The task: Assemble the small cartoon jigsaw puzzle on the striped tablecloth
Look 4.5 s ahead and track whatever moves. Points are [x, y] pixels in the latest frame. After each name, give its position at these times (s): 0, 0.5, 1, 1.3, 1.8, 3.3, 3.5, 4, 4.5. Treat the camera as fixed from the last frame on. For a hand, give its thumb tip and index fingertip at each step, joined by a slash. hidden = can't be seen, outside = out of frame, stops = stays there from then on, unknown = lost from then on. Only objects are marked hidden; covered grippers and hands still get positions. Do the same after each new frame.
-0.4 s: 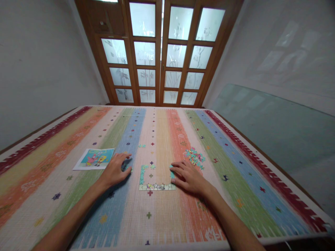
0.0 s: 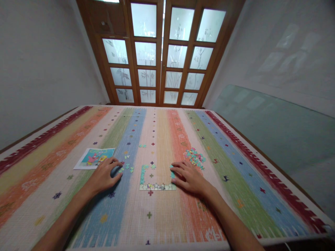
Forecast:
turquoise jigsaw piece: [121, 171] [121, 171] [124, 171] [125, 171] [146, 167] [151, 166] stops
left hand: [121, 172]/[123, 167] [118, 172]/[122, 171] [123, 173]/[122, 173] [125, 173]/[124, 172] [145, 168]/[144, 170] [148, 168]/[151, 166] [147, 167]/[151, 163] [153, 169]/[156, 168] [152, 168]/[154, 168]

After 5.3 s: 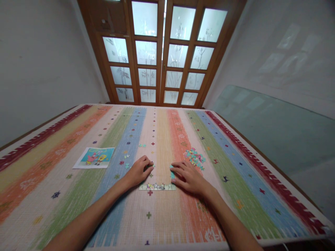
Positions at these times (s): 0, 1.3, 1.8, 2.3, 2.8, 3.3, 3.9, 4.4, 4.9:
pale turquoise jigsaw piece: [127, 156] [127, 156] [127, 156] [127, 156] [129, 156] [155, 164] [156, 167] stops
left hand: [152, 168]/[153, 168] [148, 170]/[151, 168] [149, 187]/[152, 167] [129, 157]/[128, 154] [129, 157]/[127, 158] [154, 166]/[156, 165] [155, 170]/[157, 167] [154, 169]/[157, 168] [153, 170]/[156, 170]
right hand: [172, 180]/[170, 172] [173, 182]/[169, 170] [171, 192]/[170, 169] stops

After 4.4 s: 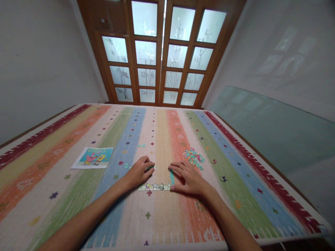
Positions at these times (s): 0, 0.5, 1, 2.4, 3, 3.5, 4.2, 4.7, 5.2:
turquoise jigsaw piece: [139, 145] [139, 145] [139, 145] [139, 145] [139, 146] [147, 160] [156, 167] stops
left hand: [153, 169]/[156, 168] [152, 170]/[155, 170] [138, 179]/[142, 160] [133, 155]/[134, 148] [138, 148]/[139, 148] [148, 161]/[146, 161] [156, 167]/[156, 167] [149, 185]/[152, 170] [150, 187]/[153, 172]
right hand: [170, 191]/[168, 169] [170, 191]/[168, 168] [171, 193]/[168, 167] [171, 192]/[168, 167] [171, 192]/[167, 167] [170, 177]/[166, 165] [158, 171]/[157, 168] stops

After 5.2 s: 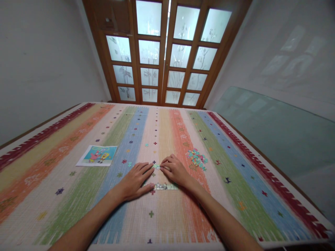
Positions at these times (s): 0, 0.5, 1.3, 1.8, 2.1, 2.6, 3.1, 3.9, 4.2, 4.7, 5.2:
turquoise jigsaw piece: [134, 168] [134, 168] [134, 168] [134, 168] [134, 167] [146, 166] [162, 167] stops
left hand: [153, 186]/[156, 171] [153, 185]/[156, 171] [129, 168]/[131, 160] [130, 168]/[131, 163] [133, 170]/[133, 167] [145, 166]/[144, 167] [161, 167]/[159, 166] [144, 156]/[146, 152] [147, 159]/[149, 154] [147, 158]/[149, 154] [148, 156]/[149, 150]
right hand: [161, 168]/[159, 169] [161, 168]/[159, 169] [174, 164]/[171, 164] [177, 162]/[175, 163] [177, 162]/[175, 163] [171, 165]/[169, 163] [162, 173]/[161, 168] [165, 170]/[166, 168] [164, 169]/[164, 168] [164, 169]/[164, 169] [169, 166]/[166, 166]

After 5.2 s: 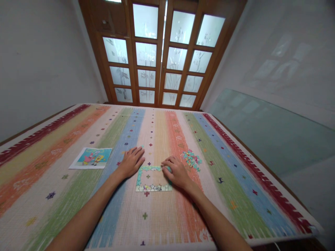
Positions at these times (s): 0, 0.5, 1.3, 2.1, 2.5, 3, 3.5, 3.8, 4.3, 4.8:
turquoise jigsaw piece: [142, 146] [143, 150] [160, 169] stops
turquoise jigsaw piece: [124, 166] [124, 166] [124, 166] [124, 166] [125, 166] [132, 163] [152, 164] [159, 168] [165, 168] [165, 167]
left hand: [143, 158]/[145, 152] [143, 153]/[144, 154] [159, 171]/[158, 162] [129, 167]/[129, 163] [127, 166]/[125, 166] [131, 164]/[131, 166] [153, 166]/[152, 164] [160, 166]/[159, 166] [158, 172]/[161, 170] [159, 170]/[162, 172]
right hand: [164, 167]/[161, 167] [169, 166]/[166, 167] [160, 175]/[158, 172] [164, 168]/[162, 168] [162, 168]/[160, 169] [162, 168]/[160, 169] [163, 167]/[160, 167] [161, 173]/[158, 168] [165, 171]/[165, 169] [165, 171]/[165, 169]

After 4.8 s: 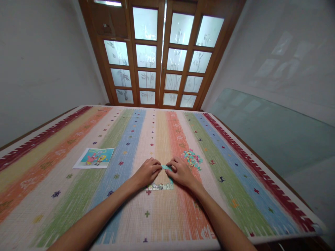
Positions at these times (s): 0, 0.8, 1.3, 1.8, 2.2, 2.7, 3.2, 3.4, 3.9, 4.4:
partly assembled jigsaw border: [155, 186] [155, 186] [155, 186] [155, 186] [155, 187] [156, 180] stops
left hand: [161, 169]/[163, 171] [161, 169]/[164, 171] [161, 170]/[164, 171] [151, 171]/[154, 167] [140, 191]/[144, 166] [141, 181]/[144, 161] stops
right hand: [167, 170]/[167, 168] [168, 169]/[167, 168] [167, 169]/[167, 168] [169, 169]/[168, 167] [171, 190]/[168, 170] [170, 180]/[169, 166] stops

